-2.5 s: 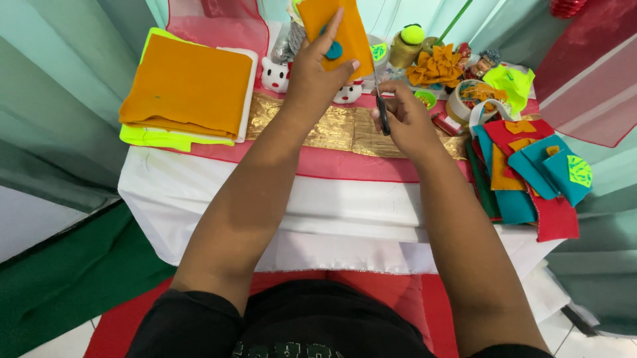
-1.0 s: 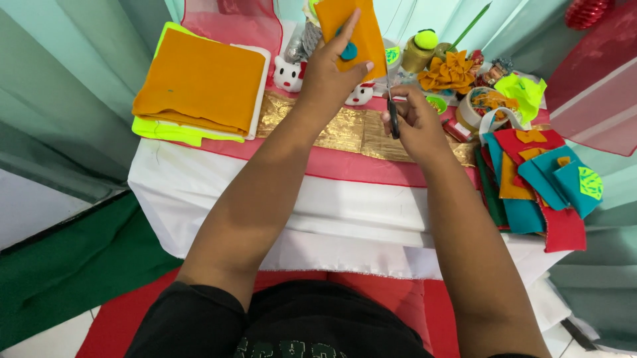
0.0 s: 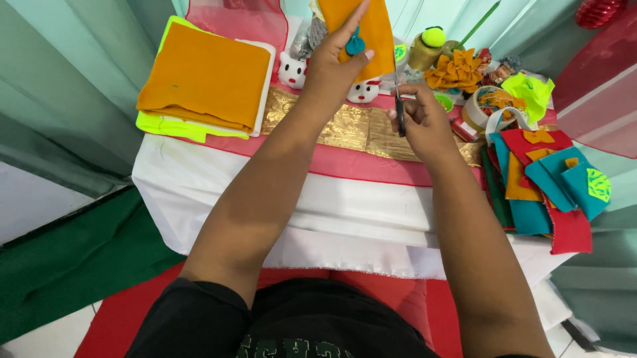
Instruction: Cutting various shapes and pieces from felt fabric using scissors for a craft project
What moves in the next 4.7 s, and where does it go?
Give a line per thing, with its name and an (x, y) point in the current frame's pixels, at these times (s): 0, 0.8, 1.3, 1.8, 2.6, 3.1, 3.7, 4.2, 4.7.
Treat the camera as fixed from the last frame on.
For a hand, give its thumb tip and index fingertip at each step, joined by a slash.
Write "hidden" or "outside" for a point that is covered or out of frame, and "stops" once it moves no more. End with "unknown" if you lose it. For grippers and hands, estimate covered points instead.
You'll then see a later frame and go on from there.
orange felt pouch with teal bow: (357, 34) (363, 38) (367, 40) (368, 38) (373, 41) (373, 41) (379, 47) (378, 46) (385, 53)
black-handled scissors: (399, 103) (400, 104) (402, 102) (404, 102) (405, 98) (403, 97) (408, 96) (407, 97) (413, 97)
left hand: (370, 54)/(363, 2) (377, 65)/(367, 6) (381, 68)/(371, 6) (381, 66)/(372, 3) (386, 72)/(381, 10) (385, 71)/(380, 10) (391, 78)/(387, 16) (389, 78)/(386, 15) (395, 84)/(395, 23)
right hand: (390, 109)/(394, 94) (391, 108)/(396, 94) (394, 105)/(398, 92) (403, 108)/(401, 90) (396, 101)/(403, 86) (394, 101)/(400, 87) (397, 99)/(404, 86) (397, 99)/(403, 86) (404, 93)/(407, 87)

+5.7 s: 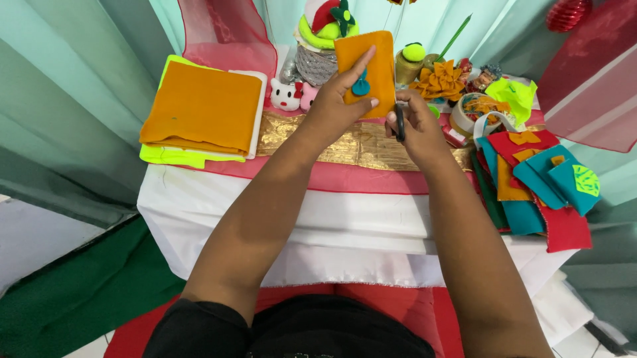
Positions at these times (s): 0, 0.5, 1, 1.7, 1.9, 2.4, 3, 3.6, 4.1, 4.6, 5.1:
orange felt pouch with teal bow: (365, 76) (365, 76) (365, 75) (366, 75) (365, 75) (371, 81) (372, 82) (377, 90) (376, 92) (356, 85) (361, 96)
black-handled scissors: (398, 111) (396, 111) (399, 113) (397, 112) (395, 112) (399, 110) (398, 110) (403, 104) (405, 99) (422, 128) (414, 144)
left hand: (376, 101)/(374, 46) (376, 102)/(373, 47) (376, 101)/(372, 46) (377, 102)/(372, 47) (376, 101)/(372, 46) (380, 107)/(378, 52) (379, 109)/(380, 51) (385, 123)/(390, 67) (382, 120)/(391, 66) (359, 91)/(363, 54) (365, 95)/(367, 59)
right hand: (388, 112)/(387, 101) (387, 110)/(387, 101) (389, 111)/(387, 101) (386, 111)/(387, 100) (385, 111)/(387, 101) (389, 108)/(392, 97) (387, 109)/(396, 85) (393, 102)/(413, 60) (390, 100)/(407, 57) (415, 134)/(427, 94) (409, 153)/(416, 128)

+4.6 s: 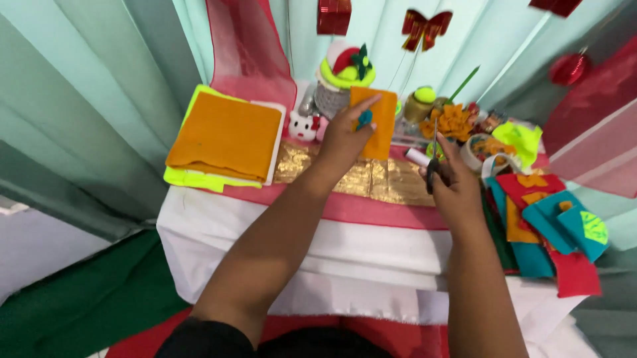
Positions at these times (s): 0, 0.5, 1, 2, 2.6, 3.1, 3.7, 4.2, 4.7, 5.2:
orange felt pouch with teal bow: (371, 122) (376, 133) (380, 150) (378, 148) (378, 150) (384, 155) (388, 171) (381, 186) (384, 187) (388, 189)
black-handled scissors: (433, 165) (425, 180) (422, 183) (420, 182) (413, 187) (422, 186) (428, 191) (409, 201) (416, 206) (417, 204)
left hand: (374, 128)/(380, 95) (380, 132)/(384, 100) (384, 146)/(395, 134) (389, 136)/(375, 89) (397, 136)/(381, 102) (405, 136)/(396, 132) (401, 158)/(401, 126) (376, 166)/(394, 155) (385, 176)/(390, 143) (389, 180)/(396, 147)
right hand: (426, 171)/(439, 134) (420, 188)/(426, 164) (412, 194)/(421, 169) (417, 195)/(423, 174) (415, 201)/(417, 174) (412, 193)/(424, 171) (413, 192)/(421, 175) (398, 202)/(416, 184) (406, 205)/(416, 188) (407, 205)/(416, 187)

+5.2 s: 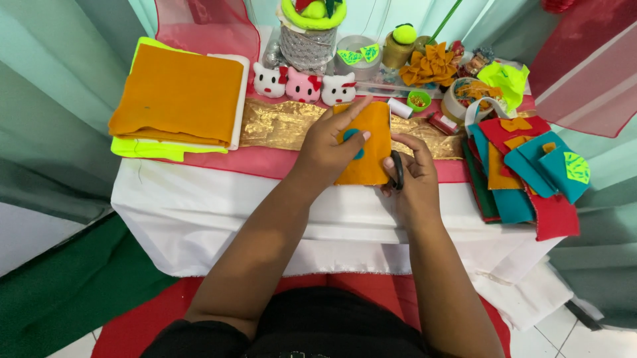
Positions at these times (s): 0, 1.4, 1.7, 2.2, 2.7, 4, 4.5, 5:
orange felt pouch with teal bow: (361, 142) (361, 144) (361, 145) (356, 144) (355, 146) (360, 138) (355, 132) (352, 128)
black-handled scissors: (394, 157) (393, 159) (392, 160) (387, 154) (380, 155) (378, 154) (395, 151) (390, 158)
left hand: (363, 132)/(369, 94) (364, 136)/(368, 95) (362, 138)/(366, 97) (355, 140)/(365, 109) (358, 141)/(368, 119) (353, 137)/(370, 123) (349, 136)/(361, 105) (348, 129)/(357, 101)
right hand: (384, 159)/(393, 138) (382, 161)/(394, 139) (380, 162)/(394, 139) (378, 156)/(390, 137) (369, 159)/(382, 139) (366, 162)/(380, 138) (385, 155)/(403, 133) (383, 164)/(395, 148)

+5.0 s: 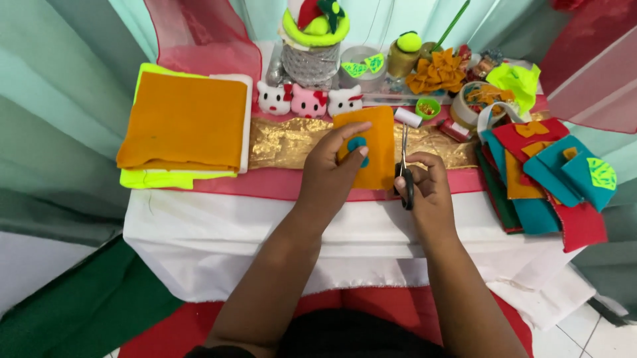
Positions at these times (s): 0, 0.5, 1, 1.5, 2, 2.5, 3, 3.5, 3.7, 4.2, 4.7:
orange felt pouch with teal bow: (365, 148) (369, 154) (371, 155) (369, 155) (361, 156) (349, 153) (359, 158) (362, 157) (359, 157) (265, 151) (370, 157)
black-handled scissors: (404, 172) (404, 176) (402, 175) (406, 170) (402, 170) (380, 177) (391, 172) (389, 174) (385, 175) (388, 177) (398, 204)
left hand: (362, 149)/(369, 120) (368, 151)/(369, 122) (370, 153)/(371, 125) (367, 152)/(374, 126) (362, 152)/(366, 124) (351, 147)/(354, 126) (365, 160)/(369, 132) (361, 155)/(376, 139) (358, 153)/(371, 138) (268, 144)/(273, 125) (373, 170)/(374, 127)
right hand: (397, 178)/(409, 161) (395, 181)/(406, 164) (393, 178)/(404, 162) (397, 173)/(409, 158) (394, 173)/(403, 153) (373, 185)/(377, 162) (382, 178)/(390, 158) (379, 181)/(388, 159) (379, 183)/(385, 160) (379, 186)/(390, 160) (392, 183)/(404, 157)

